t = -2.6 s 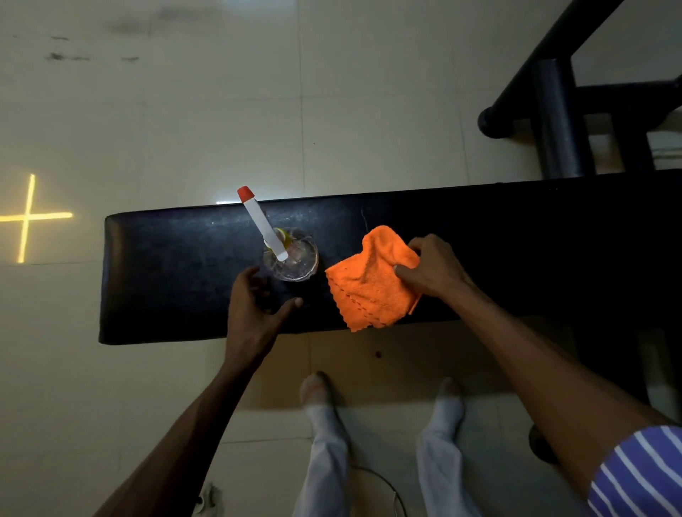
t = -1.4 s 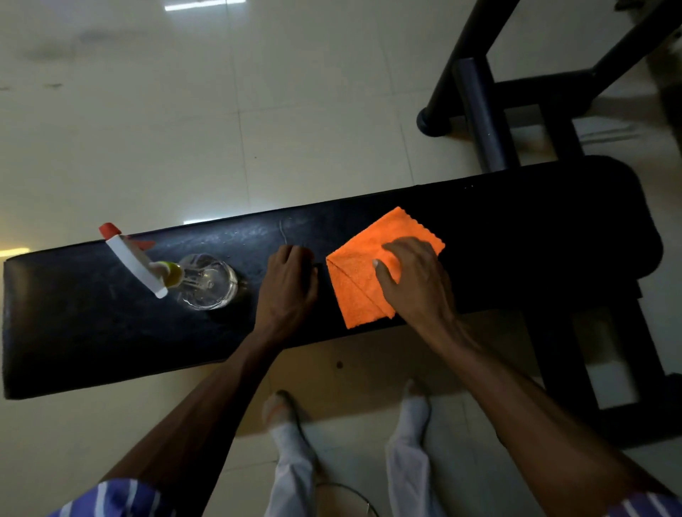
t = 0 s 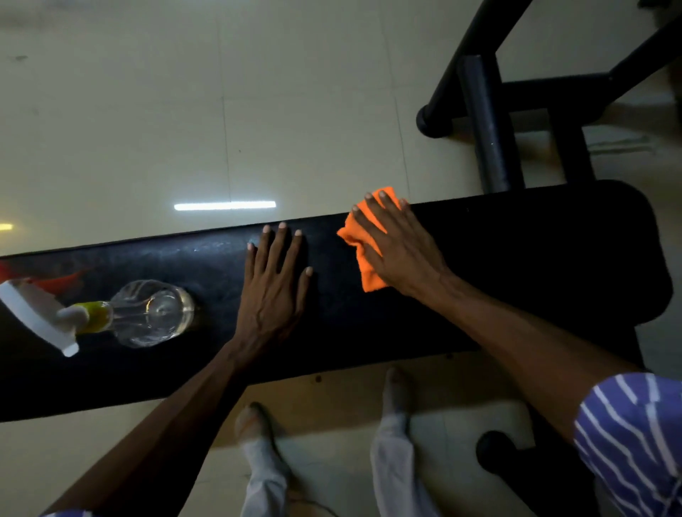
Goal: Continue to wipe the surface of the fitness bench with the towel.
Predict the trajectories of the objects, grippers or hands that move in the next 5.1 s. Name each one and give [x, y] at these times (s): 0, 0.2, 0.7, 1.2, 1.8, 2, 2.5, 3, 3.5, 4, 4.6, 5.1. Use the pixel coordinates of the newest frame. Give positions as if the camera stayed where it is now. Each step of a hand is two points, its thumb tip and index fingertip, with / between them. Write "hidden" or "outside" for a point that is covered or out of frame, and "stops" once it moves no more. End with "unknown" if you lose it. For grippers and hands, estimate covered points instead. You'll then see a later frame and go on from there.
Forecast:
orange towel: [373, 237] [431, 213] [445, 214] [429, 225] [472, 211] [439, 221] [469, 213] [570, 183] [617, 185] [631, 214] [621, 244] [635, 264]
left hand: [306, 269]/[294, 234] [321, 264]/[306, 229] [350, 259]/[330, 226] [366, 243]/[353, 214] [374, 244]/[364, 213] [384, 244]/[372, 213] [419, 240]/[404, 212] [462, 231]/[447, 199] [518, 231]/[504, 200] [522, 232]/[512, 197] [533, 241]/[522, 205] [587, 238]/[581, 200]
right hand: [365, 241]/[362, 207] [430, 205]/[442, 182] [464, 187]/[436, 211] [407, 233]/[410, 208] [448, 207]/[453, 188] [417, 230]/[417, 200] [449, 223]/[447, 196] [571, 188]/[568, 171] [625, 197]/[613, 180] [598, 228]/[619, 194] [587, 260]/[593, 226] [609, 271]/[629, 245]

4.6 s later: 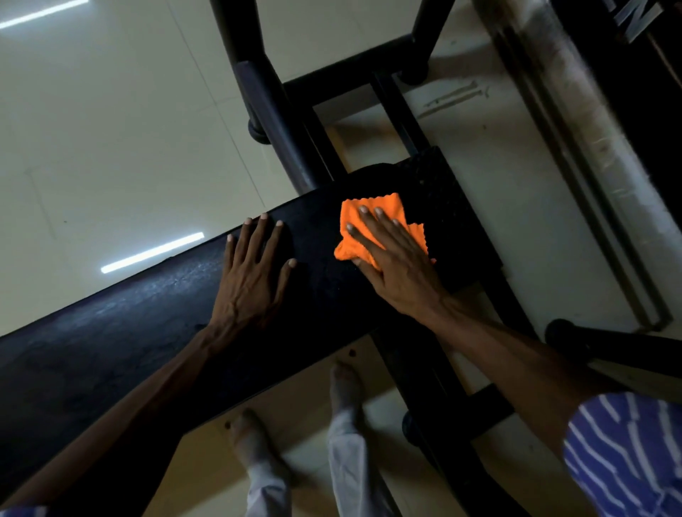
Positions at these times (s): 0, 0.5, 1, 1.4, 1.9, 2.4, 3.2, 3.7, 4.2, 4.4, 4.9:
orange towel: [379, 230] [401, 244] [417, 248] [415, 261] [375, 289] [351, 285] [333, 268] [306, 281] [295, 327] [239, 317] [204, 342]
left hand: [289, 259]/[277, 222] [344, 237]/[334, 198] [360, 230]/[356, 191] [355, 240]/[355, 201] [328, 248]/[339, 212] [291, 264]/[300, 226] [210, 327]/[195, 286] [209, 326]/[191, 288] [166, 355]/[145, 316] [163, 360]/[141, 322] [130, 375]/[109, 336]
right hand: [355, 256]/[350, 220] [379, 260]/[392, 227] [392, 256]/[414, 227] [386, 265]/[411, 241] [346, 293]/[368, 266] [322, 295]/[335, 262] [311, 286]/[315, 248] [286, 296]/[290, 257] [271, 321]/[277, 282] [198, 345]/[215, 295] [177, 366]/[180, 325]

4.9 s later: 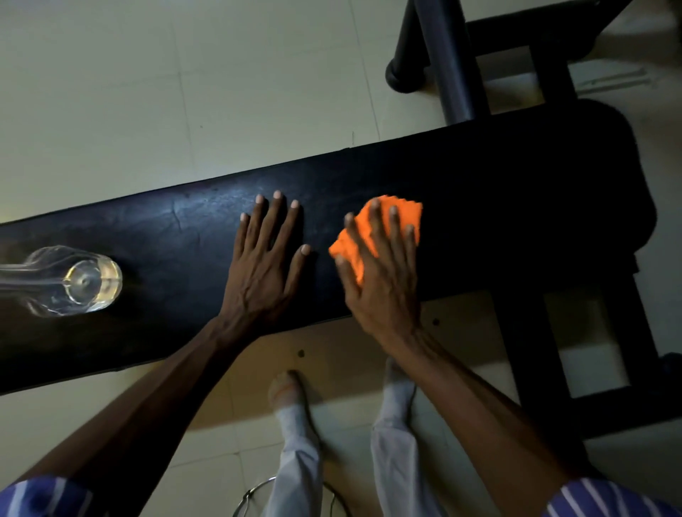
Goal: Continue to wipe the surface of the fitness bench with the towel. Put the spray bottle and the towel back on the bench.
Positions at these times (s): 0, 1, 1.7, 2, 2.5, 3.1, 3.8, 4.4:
orange towel: [377, 235] [314, 269] [289, 290] [279, 253] [257, 286] [240, 317] outside outside
clear spray bottle with white and red nozzle: [43, 280] [43, 280] [43, 280] [43, 280] [43, 280] [43, 280] [93, 272] [124, 276]
left hand: [302, 246]/[290, 204] [264, 262]/[251, 221] [220, 272]/[212, 231] [213, 276]/[208, 236] [201, 288]/[203, 268] [217, 315]/[203, 328] outside outside
right hand: [345, 251]/[358, 211] [266, 305]/[297, 243] [272, 320]/[271, 271] [250, 271]/[259, 233] [243, 292]/[258, 247] [273, 239]/[264, 236] [8, 335]/[46, 237] [12, 313]/[63, 267]

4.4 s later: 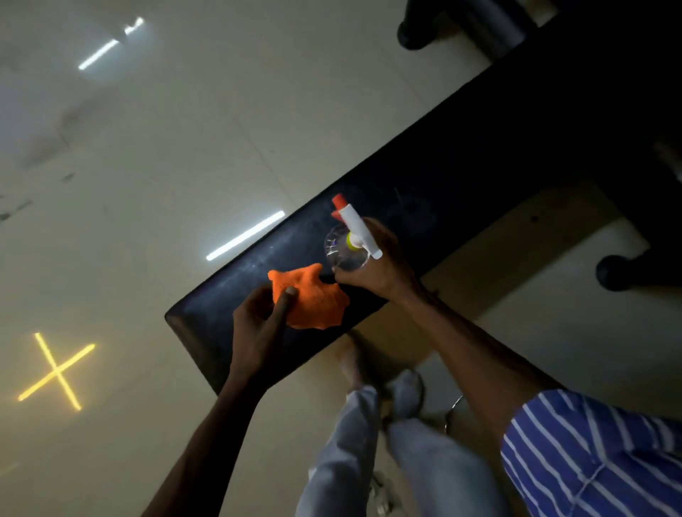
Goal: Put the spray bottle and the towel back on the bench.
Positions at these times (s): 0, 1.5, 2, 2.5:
orange towel: [309, 297] outside outside outside
clear spray bottle with white and red nozzle: [352, 244] hidden hidden outside
left hand: [291, 291]/[293, 289] outside unknown

